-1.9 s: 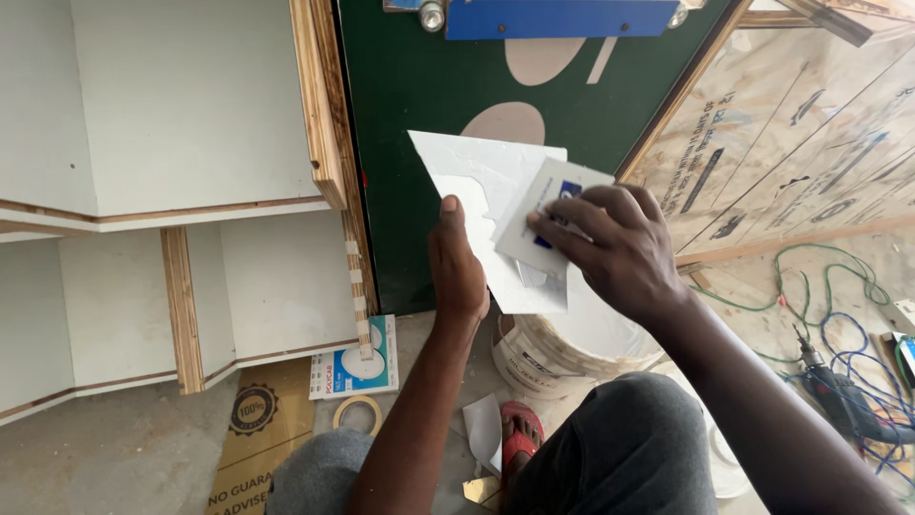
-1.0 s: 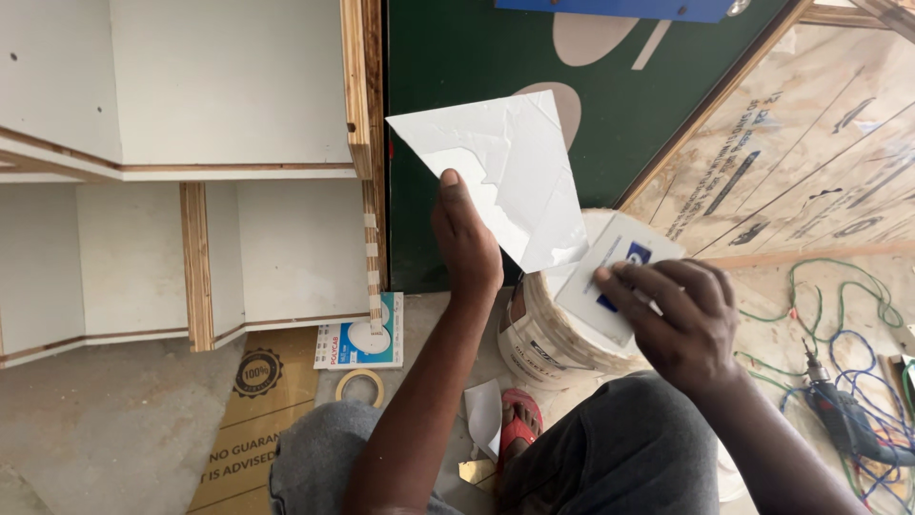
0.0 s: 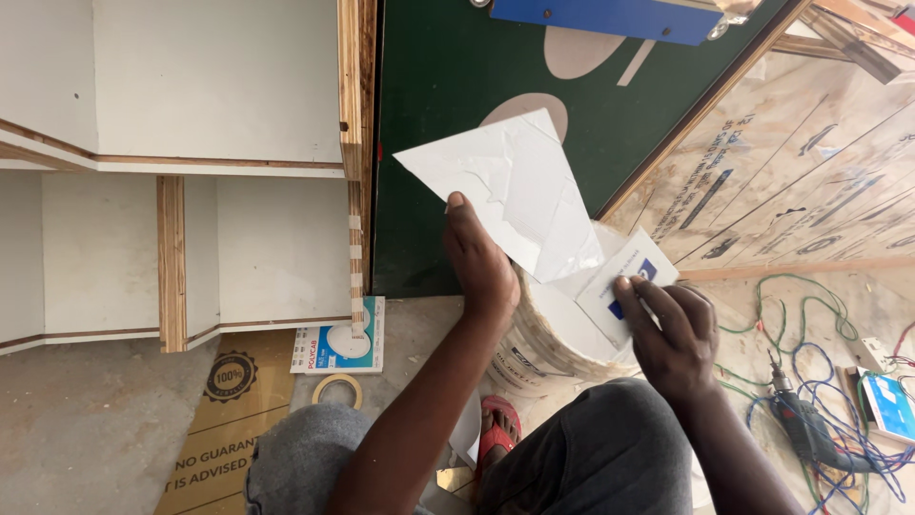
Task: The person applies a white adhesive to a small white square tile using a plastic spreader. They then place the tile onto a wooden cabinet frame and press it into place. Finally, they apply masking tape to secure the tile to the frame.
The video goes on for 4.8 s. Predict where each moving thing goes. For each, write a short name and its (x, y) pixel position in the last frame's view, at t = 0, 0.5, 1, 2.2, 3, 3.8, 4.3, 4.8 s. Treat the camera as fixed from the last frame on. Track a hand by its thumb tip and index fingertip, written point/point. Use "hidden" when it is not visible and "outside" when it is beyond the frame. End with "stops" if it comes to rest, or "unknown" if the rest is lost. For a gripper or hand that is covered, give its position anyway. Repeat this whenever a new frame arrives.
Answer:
white angular laminate tile: (512, 187) (512, 176) (510, 172) (586, 202) (591, 202) (608, 194) (519, 235) (493, 209)
EURO plastic spreader card: (626, 289) (624, 287) (632, 280) (616, 286) (606, 290) (660, 260) (598, 244) (637, 204)
left hand: (457, 202)/(482, 181) (467, 205)/(493, 189) (470, 202)/(497, 203) (524, 234)/(544, 220) (526, 227)/(544, 216) (481, 243)/(536, 237) (419, 198)/(485, 167) (404, 199)/(466, 173)
right hand: (637, 312)/(620, 285) (623, 304)/(608, 272) (638, 298)/(622, 265) (616, 308)/(619, 294) (609, 308)/(613, 291) (671, 278)/(665, 258) (620, 253)/(598, 237) (654, 222)/(661, 203)

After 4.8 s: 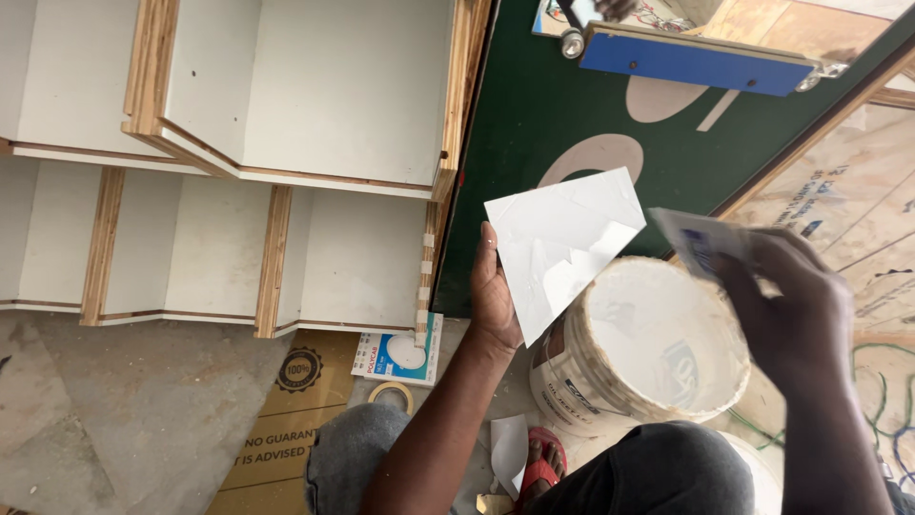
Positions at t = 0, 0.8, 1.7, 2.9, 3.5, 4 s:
white angular laminate tile: (560, 240) (564, 239) (548, 241) (614, 263) (596, 266) (542, 273)
EURO plastic spreader card: (703, 246) (631, 273) (751, 282) outside outside outside
thin white laminate strip: hidden hidden hidden (596, 508) (610, 513) (647, 363)
left hand: (481, 224)/(537, 206) (489, 224)/(540, 208) (482, 234)/(524, 219) (629, 276)/(591, 255) (610, 272)/(573, 253) (509, 256)/(512, 246)
right hand: (721, 264)/(729, 247) (645, 279)/(625, 275) (754, 300)/(763, 287) outside outside (694, 382)/(688, 378)

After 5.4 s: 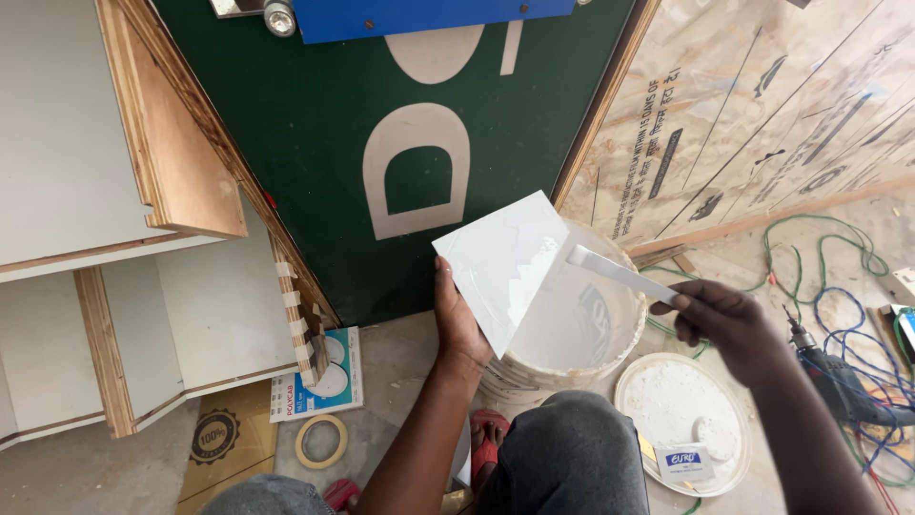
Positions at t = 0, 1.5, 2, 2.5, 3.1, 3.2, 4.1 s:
white angular laminate tile: (505, 263) (441, 240) (483, 240) (456, 250) (454, 258) (457, 261) (436, 250)
EURO plastic spreader card: (683, 462) (683, 462) (683, 462) (689, 456) (707, 447) (737, 424) (363, 327)
thin white laminate strip: (625, 276) (707, 280) (642, 425) (634, 460) (634, 460) (634, 460) hidden
left hand: (436, 260)/(478, 240) (383, 251)/(412, 222) (444, 241)/(455, 223) (433, 241)/(430, 232) (431, 244)/(424, 243) (424, 262)/(418, 256) (365, 273)/(423, 229)
right hand: (683, 303)/(666, 302) (732, 333)/(726, 329) (643, 443)/(641, 441) (675, 474)/(705, 504) (700, 462)/(704, 474) (727, 440)/(735, 447) (488, 315)/(471, 289)

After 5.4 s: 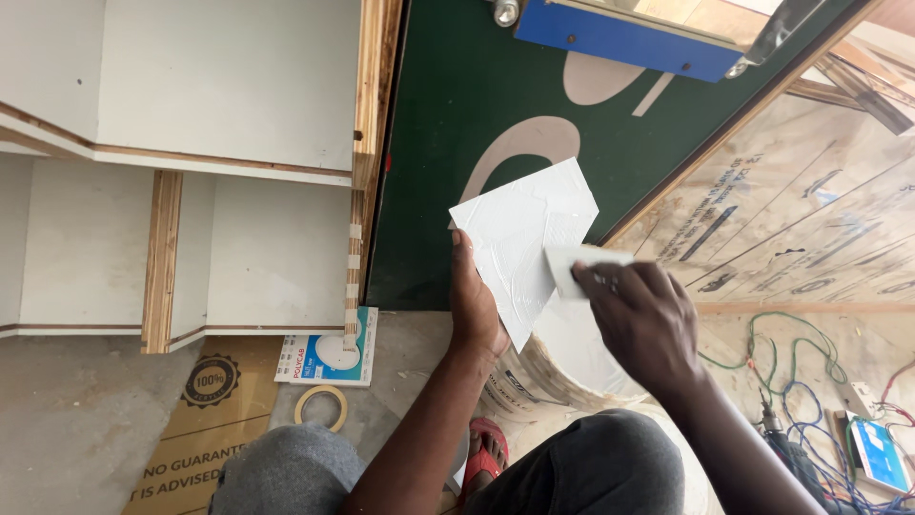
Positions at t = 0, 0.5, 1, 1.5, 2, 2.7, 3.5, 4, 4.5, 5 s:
white angular laminate tile: (525, 240) (524, 239) (522, 235) (531, 232) (527, 228) (534, 225) (514, 221) (539, 238) (537, 253) (528, 253)
EURO plastic spreader card: (583, 269) (568, 243) (559, 267) (654, 252) (619, 296) (571, 287) (619, 289) (646, 314) (665, 352) (655, 328)
left hand: (454, 235)/(493, 214) (453, 235)/(496, 214) (451, 233)/(491, 211) (449, 230)/(499, 208) (448, 230)/(493, 205) (451, 227)/(503, 200) (435, 232)/(491, 207) (443, 236)/(513, 216) (462, 252)/(521, 226) (465, 265)/(519, 234)
right hand: (595, 292)/(576, 270) (582, 265)/(564, 248) (582, 278)/(560, 264) (668, 262)/(679, 247) (642, 304)/(650, 288) (574, 311)/(578, 309) (645, 285)/(634, 273) (669, 309)/(652, 294) (679, 342)/(666, 331) (661, 337)/(665, 324)

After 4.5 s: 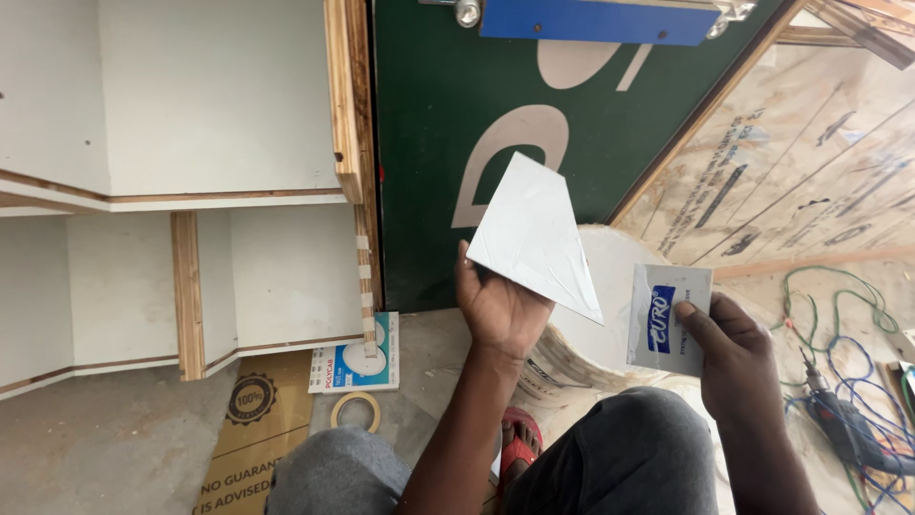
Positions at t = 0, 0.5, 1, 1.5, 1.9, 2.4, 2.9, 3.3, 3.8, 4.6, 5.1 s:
EURO plastic spreader card: (669, 319) (651, 298) (587, 283) (579, 305) (617, 260) (576, 302) (641, 289) (638, 327) (547, 349) (634, 255) (585, 272)
left hand: (460, 246)/(516, 214) (463, 258)/(515, 221) (484, 263)/(541, 234) (475, 258)/(539, 229) (479, 260)/(539, 228) (477, 261)/(542, 232) (464, 259)/(527, 224) (459, 258)/(514, 223) (472, 260)/(529, 228) (483, 263)/(543, 232) (488, 263)/(555, 240)
right hand: (686, 308)/(674, 299) (664, 305)/(667, 292) (588, 314)/(583, 290) (587, 333)/(572, 310) (635, 277)/(632, 259) (583, 325)/(572, 302) (652, 317)/(643, 288) (646, 345)/(635, 323) (563, 375)/(547, 346) (647, 266)/(650, 255) (582, 300)/(583, 276)

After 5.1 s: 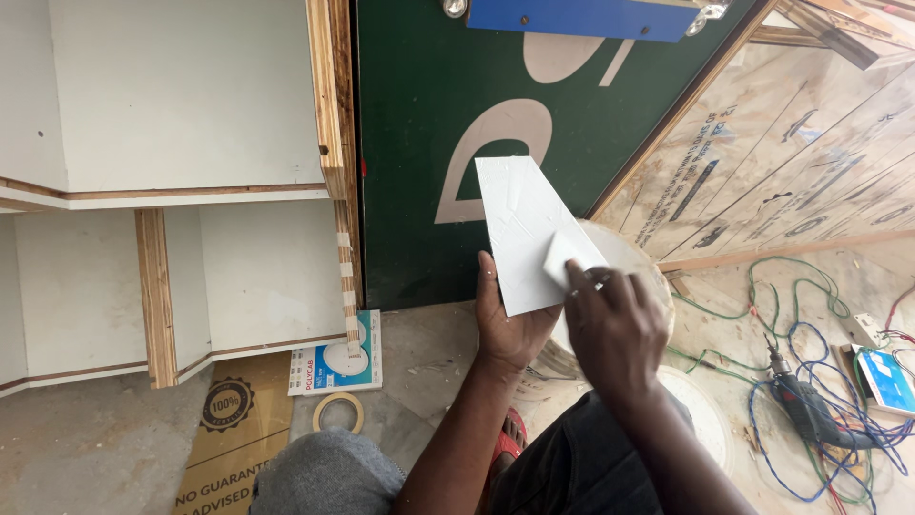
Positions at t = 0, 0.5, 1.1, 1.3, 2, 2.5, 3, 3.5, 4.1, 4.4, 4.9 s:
white angular laminate tile: (532, 240) (537, 244) (545, 245) (538, 249) (549, 250) (544, 256) (543, 253) (515, 241) (548, 241) (554, 254) (537, 246)
EURO plastic spreader card: (572, 262) (529, 292) (507, 298) (581, 259) (516, 313) (544, 186) (567, 232) (746, 282) (696, 452) (647, 493) (624, 453)
left hand: (476, 256)/(542, 231) (482, 260)/(542, 240) (490, 260)/(543, 241) (480, 261)/(540, 234) (484, 265)/(549, 244) (495, 261)/(552, 237) (483, 260)/(542, 237) (455, 258)/(496, 226) (535, 240)/(522, 211) (551, 238)/(540, 230) (555, 254)/(567, 251)
right hand: (570, 289)/(570, 266) (537, 308)/(525, 276) (527, 318)/(507, 295) (572, 274)/(567, 256) (536, 332)/(521, 309) (559, 204)/(559, 187) (595, 253)/(595, 236) (760, 291)/(772, 281) (710, 463)/(710, 463) (658, 500)/(658, 500) (636, 477)/(649, 485)

